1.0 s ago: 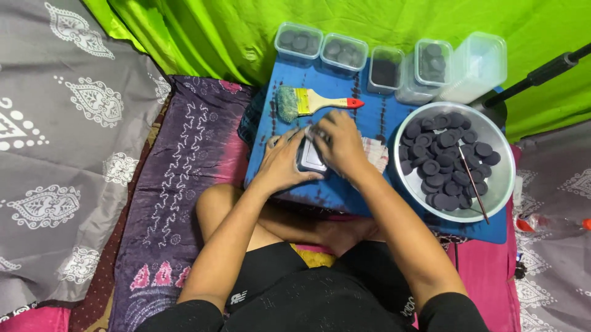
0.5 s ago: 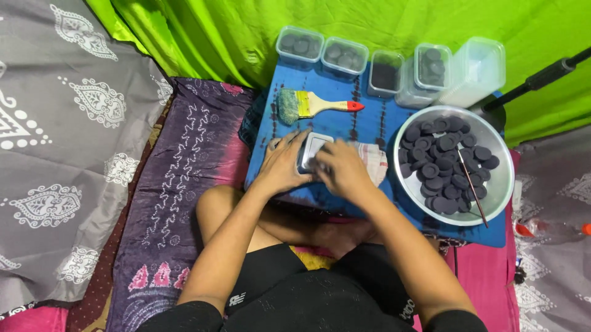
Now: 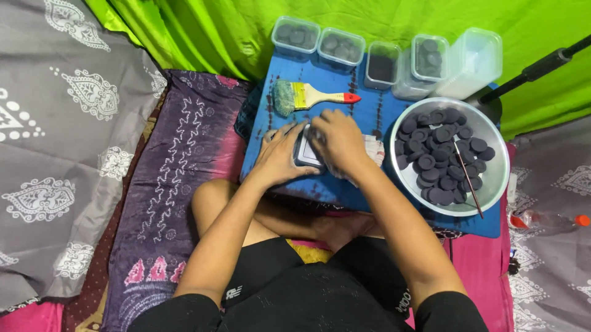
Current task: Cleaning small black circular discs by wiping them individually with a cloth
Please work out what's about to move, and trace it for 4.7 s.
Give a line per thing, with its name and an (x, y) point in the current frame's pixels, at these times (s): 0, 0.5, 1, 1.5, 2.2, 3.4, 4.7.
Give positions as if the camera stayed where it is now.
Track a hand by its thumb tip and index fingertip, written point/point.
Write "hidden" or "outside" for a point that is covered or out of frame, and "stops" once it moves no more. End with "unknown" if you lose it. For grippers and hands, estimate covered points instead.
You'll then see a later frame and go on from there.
white cloth with red pattern: (369, 151) (356, 173) (278, 162) (289, 183) (292, 190) (292, 178) (297, 194)
left hand: (317, 174)/(306, 121) (317, 170)/(305, 116) (271, 148)/(276, 122) (314, 161)/(323, 151) (310, 159)/(315, 152) (305, 138)/(306, 131) (312, 162)/(315, 154)
right hand: (314, 139)/(316, 131) (332, 168)/(332, 162) (325, 151)/(333, 127) (314, 173)/(323, 124) (322, 164)/(331, 120) (316, 167)/(331, 125) (318, 171)/(325, 121)

